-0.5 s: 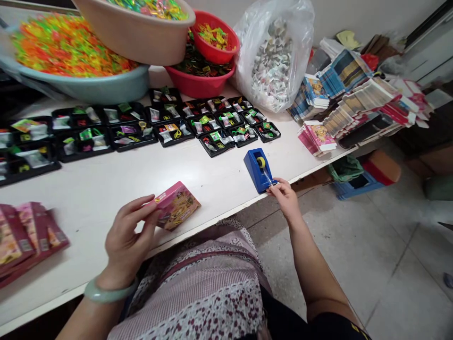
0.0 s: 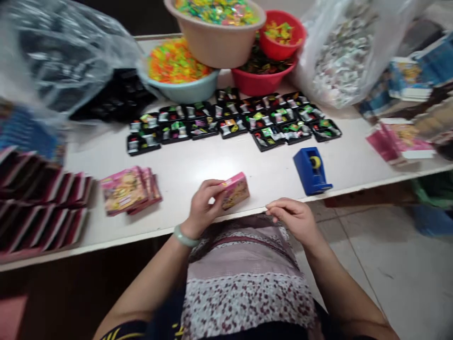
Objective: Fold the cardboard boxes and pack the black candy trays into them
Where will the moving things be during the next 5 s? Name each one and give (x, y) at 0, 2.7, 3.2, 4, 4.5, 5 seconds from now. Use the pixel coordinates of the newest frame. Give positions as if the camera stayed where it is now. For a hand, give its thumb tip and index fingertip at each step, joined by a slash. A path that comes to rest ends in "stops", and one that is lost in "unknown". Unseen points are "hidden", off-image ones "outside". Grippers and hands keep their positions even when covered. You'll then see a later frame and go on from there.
pink printed cardboard box: (234, 191) hidden hidden (101, 187) stops
bunch of flat blue box blanks: (410, 78) (410, 78) (409, 64) (218, 167) (175, 198) (170, 194)
blue printed cardboard box: hidden hidden hidden hidden (172, 192) (161, 192)
right hand: (271, 206)/(267, 206) (374, 91)/(400, 74) (405, 81)/(417, 78) (227, 197)/(222, 179) (196, 197)/(193, 181) (174, 185)/(162, 175)

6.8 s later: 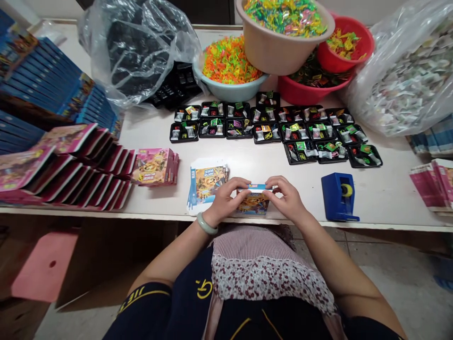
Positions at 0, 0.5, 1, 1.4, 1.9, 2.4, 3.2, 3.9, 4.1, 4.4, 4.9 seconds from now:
blue printed cardboard box: (253, 199) (252, 199) (273, 180) (277, 183) (280, 195) (278, 197) (257, 173) (254, 169) (253, 165) (260, 171) (259, 174)
black candy tray with green packets: (302, 151) (302, 151) (302, 151) (302, 151) (302, 151) (302, 151) (301, 149) (290, 163) (286, 174) (279, 186) (277, 186)
left hand: (249, 191)/(249, 189) (244, 196)/(246, 191) (262, 177)/(262, 171) (265, 180)/(267, 174) (271, 190)/(273, 186) (273, 191)/(282, 187) (273, 198)/(272, 180) (266, 182)/(267, 183) (263, 174)/(261, 177) (268, 183)/(264, 184) (272, 184)/(269, 184)
right hand: (266, 191)/(266, 189) (265, 194)/(262, 191) (356, 203)/(352, 202) (358, 214)/(350, 214) (335, 219)/(331, 223) (282, 188)/(287, 176) (304, 161)/(297, 157) (284, 173)/(281, 160) (284, 185)/(279, 171) (279, 199)/(271, 187) (270, 199)/(270, 183)

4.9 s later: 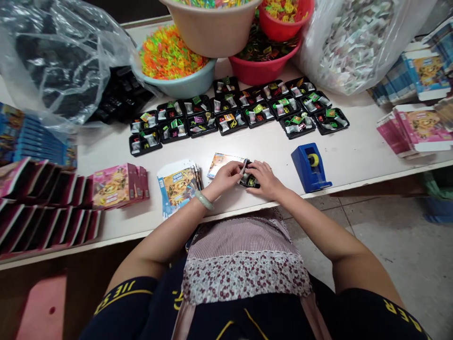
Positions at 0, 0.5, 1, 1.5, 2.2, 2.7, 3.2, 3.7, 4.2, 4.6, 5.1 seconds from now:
blue printed cardboard box: (226, 168) (228, 167) (235, 172) (232, 194) (228, 198) (227, 203) (224, 202) (228, 203) (250, 179) stops
black candy tray with green packets: (251, 176) (257, 177) (251, 181) (230, 183) hidden hidden hidden hidden hidden hidden hidden
left hand: (242, 175)/(240, 175) (245, 177)/(243, 179) (251, 182)/(248, 185) (221, 190)/(214, 175) (224, 197)/(223, 195) (223, 207)/(226, 199) (222, 200)/(223, 201) (221, 207)/(225, 201) (234, 186)/(237, 179) stops
right hand: (247, 189)/(243, 174) (259, 182)/(257, 178) (256, 184)/(253, 180) (245, 187)/(240, 179) (244, 192)/(245, 189) (246, 199)/(241, 196) (243, 194)/(241, 195) (245, 202)/(242, 200) (297, 178)/(295, 168) (322, 177)/(320, 175) (323, 185)/(322, 189)

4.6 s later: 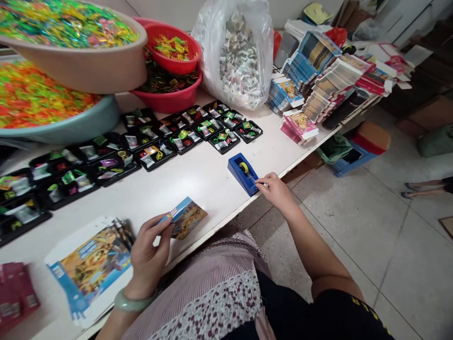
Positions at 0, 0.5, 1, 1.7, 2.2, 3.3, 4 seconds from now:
bunch of flat blue box blanks: (92, 265) (92, 265) (92, 265) (92, 265) (142, 262) (198, 211) (209, 200)
blue printed cardboard box: (185, 218) (185, 217) (175, 229) (125, 255) (54, 264) (29, 288) (29, 288)
blue printed cardboard box: (92, 263) (92, 263) (92, 263) (92, 263) (142, 259) (201, 206) (212, 196)
left hand: (172, 228)/(171, 220) (171, 228)/(171, 220) (177, 234)/(180, 216) (65, 263)/(63, 246) (119, 276)/(92, 266) (188, 219)/(174, 205) (200, 209)/(190, 192)
right hand: (256, 184)/(255, 183) (259, 190)/(261, 194) (182, 225)/(181, 211) (154, 239)/(165, 232) (91, 242)/(112, 227) (188, 207)/(183, 199) (202, 198)/(197, 190)

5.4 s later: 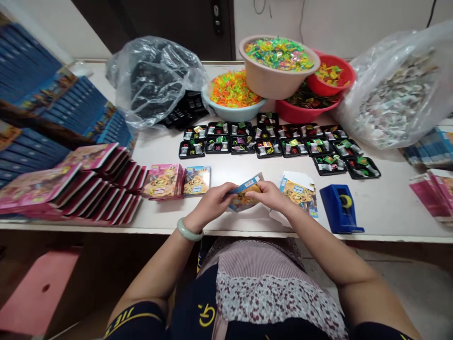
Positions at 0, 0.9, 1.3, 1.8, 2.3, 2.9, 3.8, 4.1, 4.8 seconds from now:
blue printed cardboard box: (245, 193) (239, 194) (239, 202) (242, 211) (245, 212) (243, 213) (260, 193) (260, 197) (253, 199)
left hand: (234, 195)/(240, 191) (228, 197)/(232, 186) (229, 201)/(230, 195) (232, 212)/(230, 197) (237, 210)/(238, 206) (234, 209)/(235, 199) (251, 191)/(249, 183) (254, 194)/(252, 186) (242, 196)/(247, 186)
right hand: (246, 196)/(249, 196) (239, 200)/(235, 197) (249, 205)/(250, 201) (258, 207)/(253, 197) (254, 210)/(254, 206) (254, 209)/(250, 205) (363, 223)/(357, 224) (346, 228)/(342, 232) (262, 200)/(263, 189)

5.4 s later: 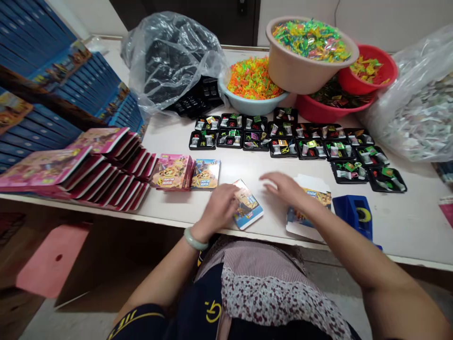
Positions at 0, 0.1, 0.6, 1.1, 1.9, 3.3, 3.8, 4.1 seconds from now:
blue printed cardboard box: (243, 205) (241, 202) (238, 196) (235, 195) (236, 193) (247, 190) (253, 193) (262, 211)
black candy tray with purple packet: (256, 141) (256, 141) (251, 154) (252, 161) (257, 208) (265, 206) (264, 213) (263, 218)
left hand: (233, 205)/(239, 190) (247, 222)/(251, 201) (244, 219)/(247, 212) (247, 214)/(248, 217) (249, 205)/(240, 209) (259, 207)/(254, 211) (263, 214)/(258, 217) (259, 207)/(251, 207)
right hand: (264, 187)/(256, 182) (264, 163)/(259, 159) (256, 164)/(253, 158) (252, 172)/(245, 162) (256, 224)/(248, 210) (257, 217)/(253, 217) (263, 217)/(258, 216) (266, 220)/(267, 204)

